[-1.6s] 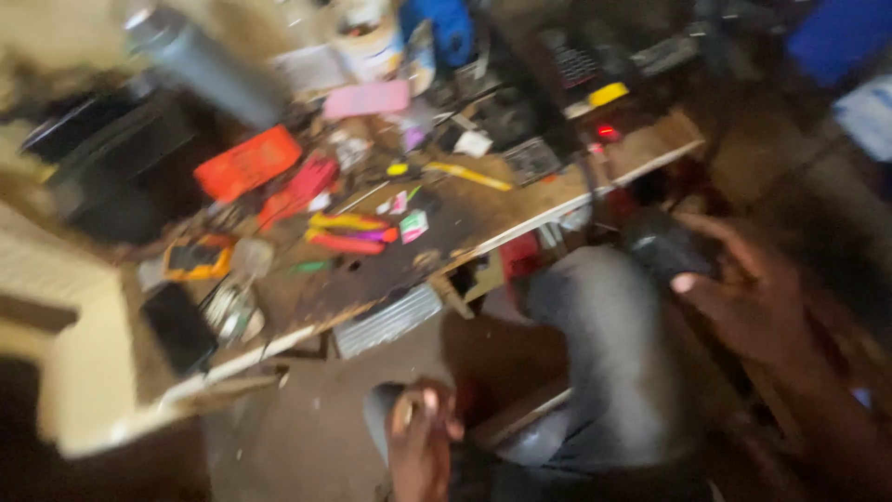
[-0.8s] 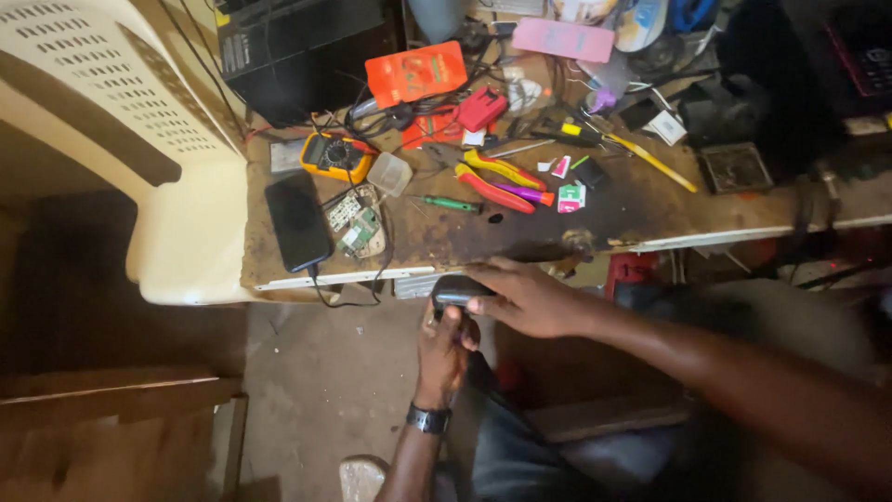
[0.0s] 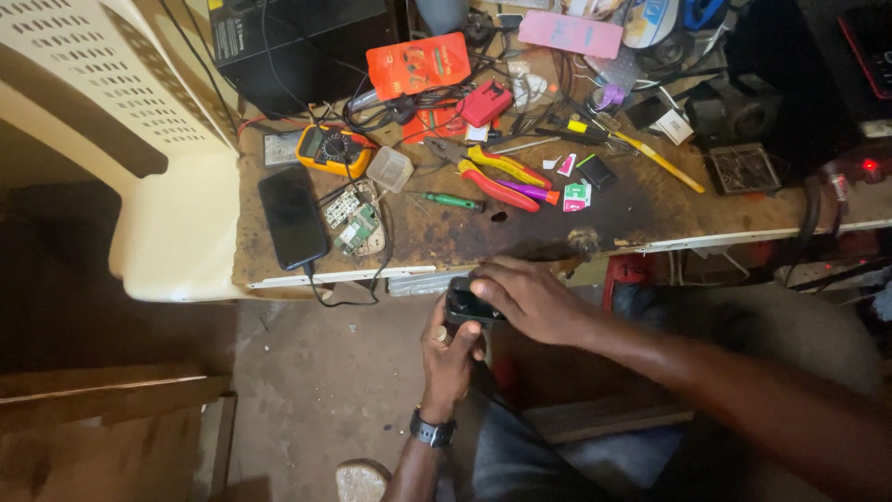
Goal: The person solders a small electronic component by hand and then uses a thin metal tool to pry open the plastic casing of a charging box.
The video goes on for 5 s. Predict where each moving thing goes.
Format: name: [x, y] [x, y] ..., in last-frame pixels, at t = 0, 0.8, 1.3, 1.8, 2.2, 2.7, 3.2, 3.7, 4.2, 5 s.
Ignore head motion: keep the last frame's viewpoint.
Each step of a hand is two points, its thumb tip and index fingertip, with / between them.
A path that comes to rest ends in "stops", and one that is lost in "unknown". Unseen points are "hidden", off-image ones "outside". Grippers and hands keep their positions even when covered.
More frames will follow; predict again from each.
black earbud charging case: [471, 301] [480, 304] [477, 304] [491, 279] [481, 314] [478, 315] stops
small purple cylindrical battery: [440, 335] [442, 333] [462, 347] [466, 331] [468, 348] [458, 344] stops
red and yellow pliers: [488, 173] [488, 173] [488, 173] [488, 173] [488, 173] [488, 173] [471, 161] [529, 60] [519, 70] [532, 80]
purple screwdriver with orange cap: [524, 190] [524, 190] [524, 190] [524, 190] [524, 190] [524, 190] [524, 190] [524, 190] [524, 190] [480, 163]
left hand: [476, 319]/[458, 287] [471, 329]/[475, 314] [456, 333]/[462, 322] [442, 319]/[472, 292] [450, 313]/[466, 303] [450, 315]/[462, 287] stops
right hand: [475, 284]/[474, 292] [485, 261]/[477, 281] [491, 276]/[486, 282] [503, 261]/[499, 248] [477, 304]/[472, 287] [497, 201]/[506, 173] [484, 193]/[487, 173] [538, 91]/[550, 75] [531, 99]/[534, 73] [524, 167]/[516, 172]

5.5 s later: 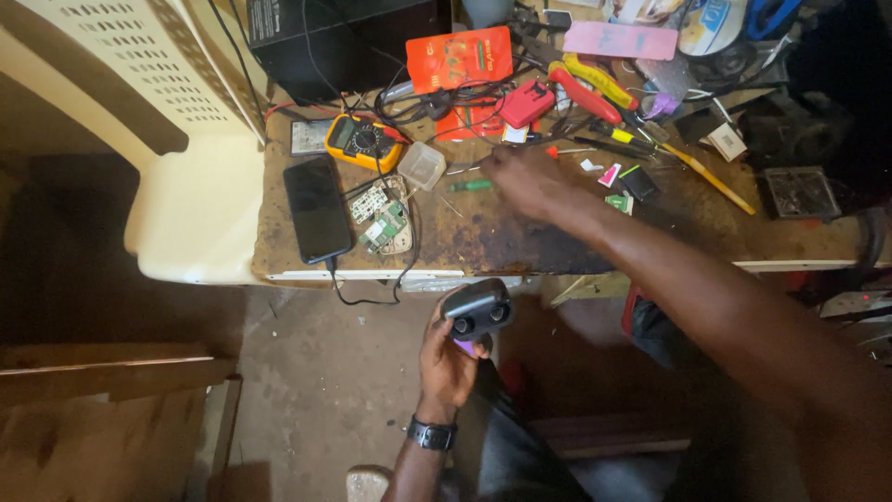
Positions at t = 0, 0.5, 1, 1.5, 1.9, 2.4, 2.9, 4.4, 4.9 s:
black earbud charging case: [477, 308] [471, 303] [508, 319] [521, 296] [501, 303] [459, 306] [460, 307] [441, 256] [431, 246]
small purple cylindrical battery: [464, 344] [458, 337] [481, 351] [479, 319] [493, 340] [478, 334] [476, 337] [477, 268] [483, 256]
small green screwdriver: [471, 185] [489, 170] stops
left hand: [449, 317]/[457, 291] [444, 311]/[449, 294] [468, 318]/[485, 301] [461, 316]/[469, 278] [437, 316]/[491, 299] [418, 305]/[456, 285] [418, 306]/[445, 288] [423, 283]/[444, 287] [430, 284]/[423, 284]
right hand: [503, 190]/[493, 176] [468, 293]/[457, 268] [513, 289]/[501, 286] [523, 266]/[513, 261] [504, 280]/[495, 267] [509, 263]/[499, 267] [470, 333]/[482, 313] [490, 280]/[483, 275] [486, 274]/[483, 269]

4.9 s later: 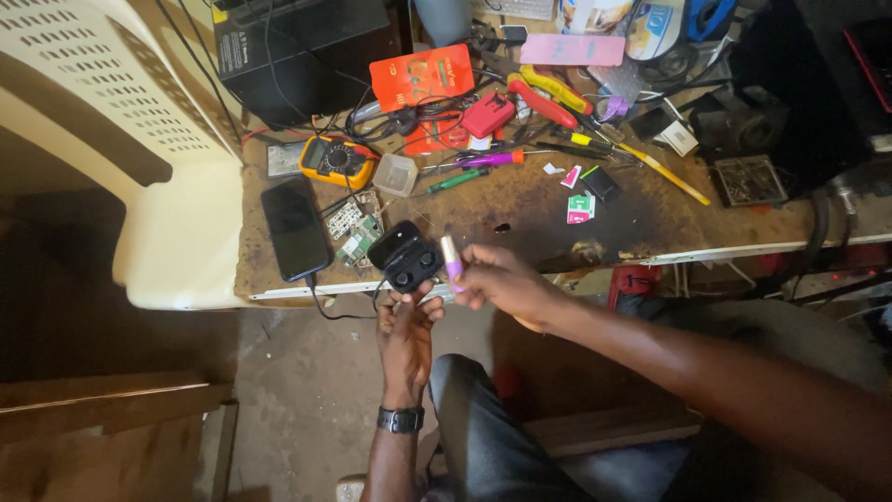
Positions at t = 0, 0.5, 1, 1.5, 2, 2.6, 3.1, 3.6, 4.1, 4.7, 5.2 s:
small purple cylindrical battery: [453, 264] [471, 279] [489, 330] [457, 326] [464, 327] [508, 296] [481, 291] stops
black-handled soldering iron: hidden hidden hidden hidden hidden outside [605, 286] [579, 312] stops
left hand: [407, 295]/[401, 295] [427, 305]/[430, 310] [486, 342]/[498, 335] [460, 335]/[469, 325] [473, 337]/[472, 324] [522, 303]/[518, 291] [494, 297]/[484, 284] stops
right hand: [456, 281]/[455, 277] [466, 281]/[472, 281] [507, 304]/[504, 293] outside outside outside [633, 285]/[617, 273] [579, 319]/[574, 301] stops

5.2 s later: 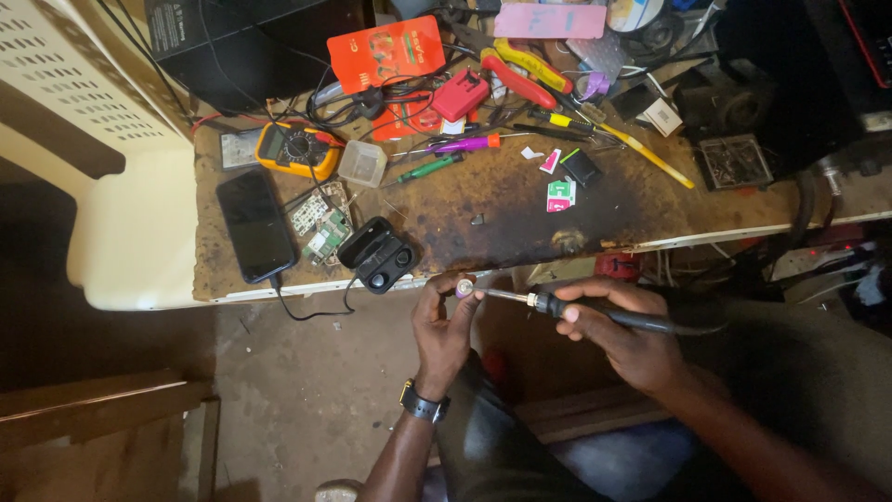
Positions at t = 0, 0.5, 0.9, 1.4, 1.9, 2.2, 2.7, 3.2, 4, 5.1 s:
black-handled soldering iron: [563, 307] [564, 306] [563, 309] [562, 314] [560, 314] [561, 315] [557, 322] [551, 330] [554, 334] [603, 281]
left hand: [480, 291]/[467, 280] [478, 292]/[465, 283] [480, 294]/[460, 286] stops
right hand: [566, 311]/[558, 295] [567, 310]/[560, 293] [567, 313]/[560, 296] [565, 319]/[559, 301] [566, 315]/[559, 300] [564, 317]/[557, 303] [558, 329]/[552, 311] [551, 350]/[539, 331] [555, 351]/[545, 332] [630, 304]/[616, 273]

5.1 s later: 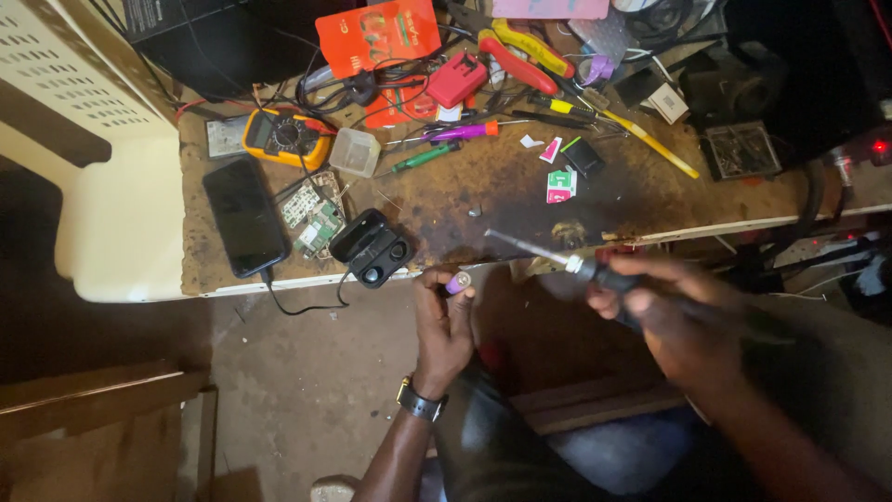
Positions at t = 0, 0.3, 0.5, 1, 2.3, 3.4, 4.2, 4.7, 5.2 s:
black-handled soldering iron: [605, 276] [591, 259] [586, 255] [551, 315] stops
right hand: [633, 300]/[618, 268] [605, 274]/[589, 244] [597, 269]/[585, 247] [560, 329]/[551, 309] [567, 329]/[551, 309] [571, 331]/[553, 311] stops

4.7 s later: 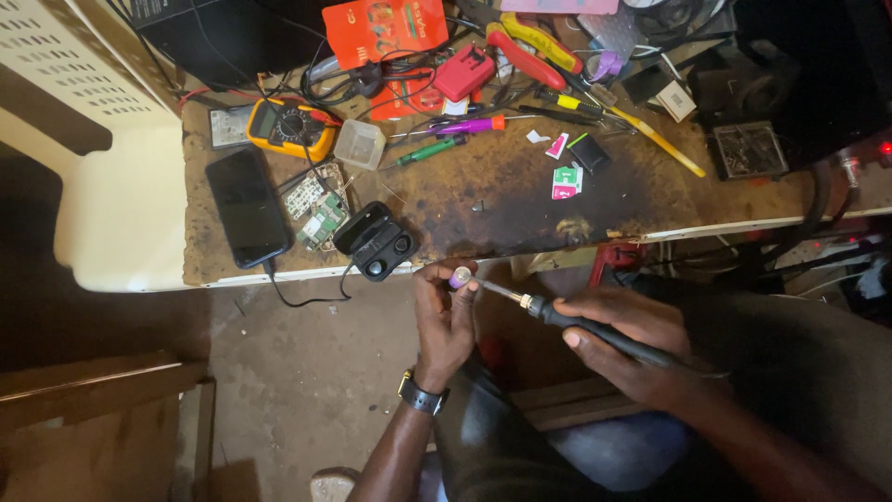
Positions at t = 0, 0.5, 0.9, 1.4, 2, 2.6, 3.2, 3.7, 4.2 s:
left hand: [472, 283]/[453, 275] [468, 286]/[450, 279] [470, 286]/[457, 275] [470, 284]/[456, 275] [470, 285]/[457, 276] [471, 285]/[458, 278] [472, 285]/[459, 278] [471, 284]/[456, 264] [444, 280]/[455, 264]
right hand: [576, 331]/[558, 308] [576, 333]/[562, 306] [571, 335]/[562, 309] [569, 335]/[560, 309] [570, 336]/[561, 308] [571, 338]/[561, 309] [571, 336]/[562, 308] [580, 332]/[570, 304] [590, 332]/[578, 303]

